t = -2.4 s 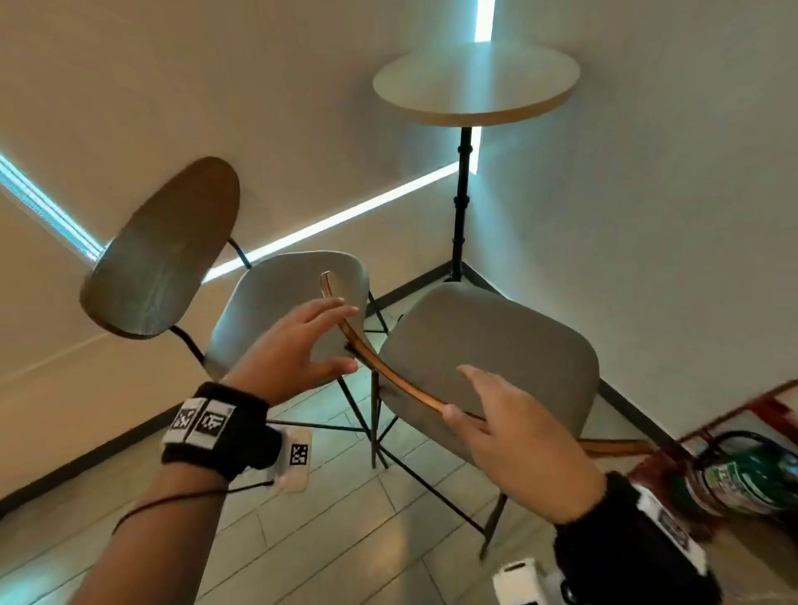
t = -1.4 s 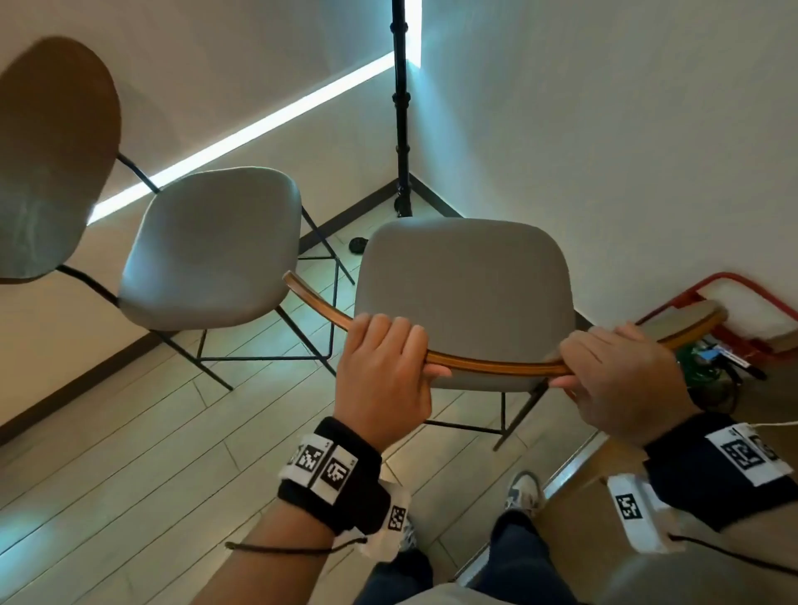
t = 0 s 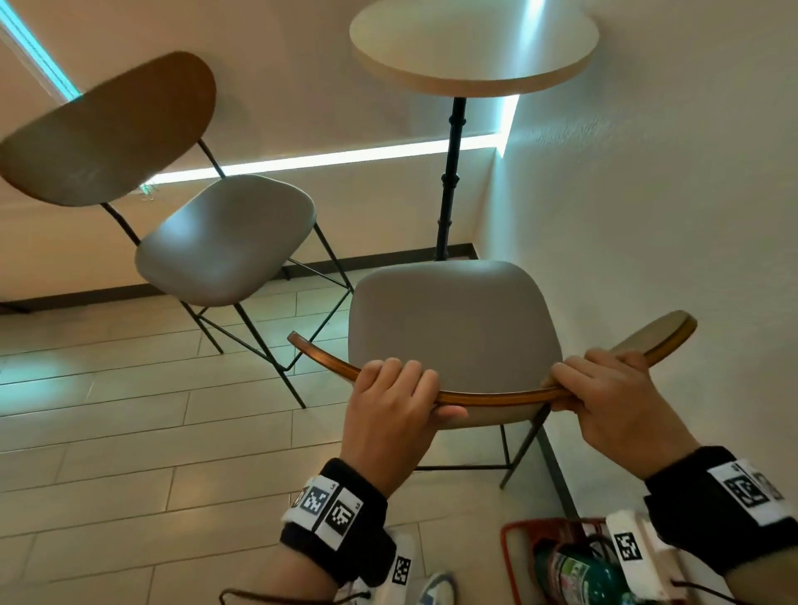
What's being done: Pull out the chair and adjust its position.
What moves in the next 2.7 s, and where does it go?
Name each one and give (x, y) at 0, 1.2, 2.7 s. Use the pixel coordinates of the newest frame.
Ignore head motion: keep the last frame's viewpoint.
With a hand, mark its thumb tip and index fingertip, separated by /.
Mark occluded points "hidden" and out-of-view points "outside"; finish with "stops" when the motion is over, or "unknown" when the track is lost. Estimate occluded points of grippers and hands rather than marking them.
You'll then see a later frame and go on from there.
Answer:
grey bar chair with wooden backrest: (454, 343) (453, 252) (490, 218)
left hand: (460, 395)/(422, 399) (439, 305)/(406, 319) (506, 221)/(477, 230)
right hand: (566, 405)/(556, 396) (521, 314)/(525, 316) (585, 211)/(574, 218)

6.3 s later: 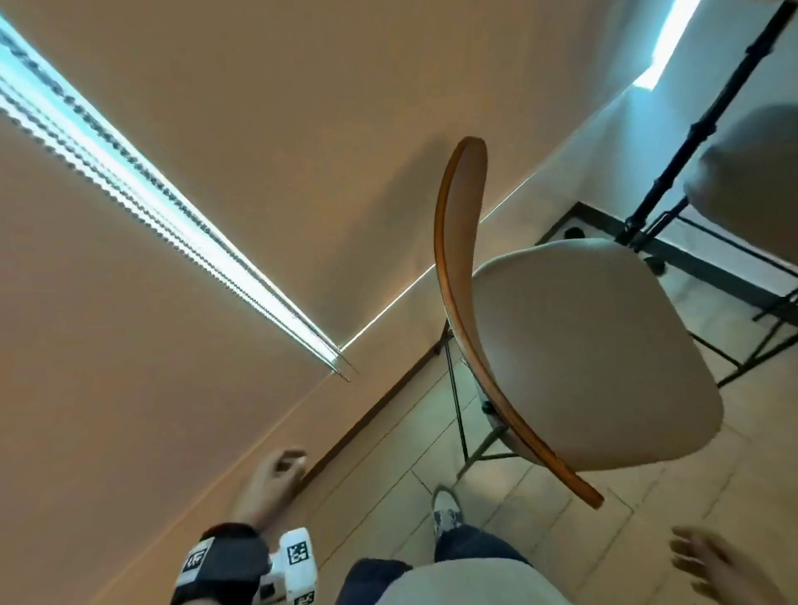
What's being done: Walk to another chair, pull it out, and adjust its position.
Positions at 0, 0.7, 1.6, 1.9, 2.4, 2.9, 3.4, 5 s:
grey bar chair with wooden backrest: (586, 355) (574, 356) (541, 330) (541, 309) (589, 260) (593, 246) (573, 270) (585, 250)

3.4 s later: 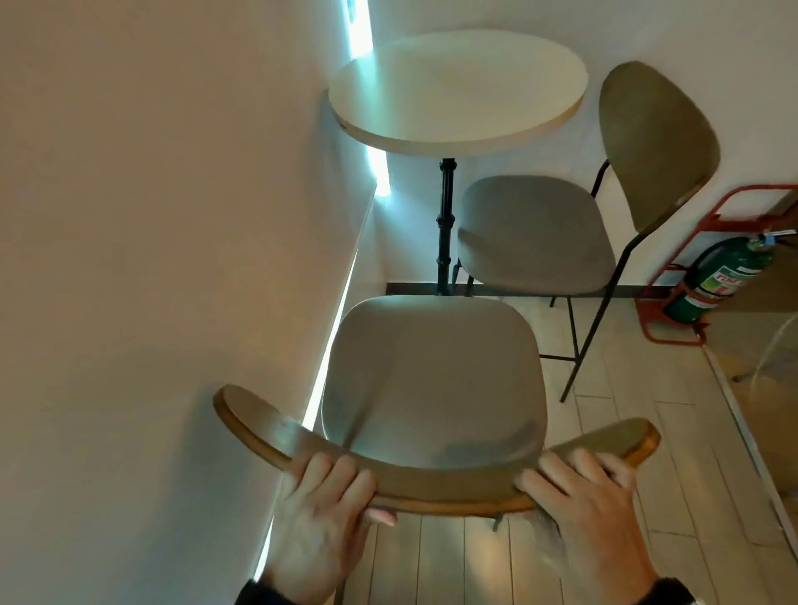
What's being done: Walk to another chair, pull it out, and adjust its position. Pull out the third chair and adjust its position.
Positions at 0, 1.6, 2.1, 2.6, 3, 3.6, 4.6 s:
grey bar chair with wooden backrest: (434, 393) (431, 368) stops

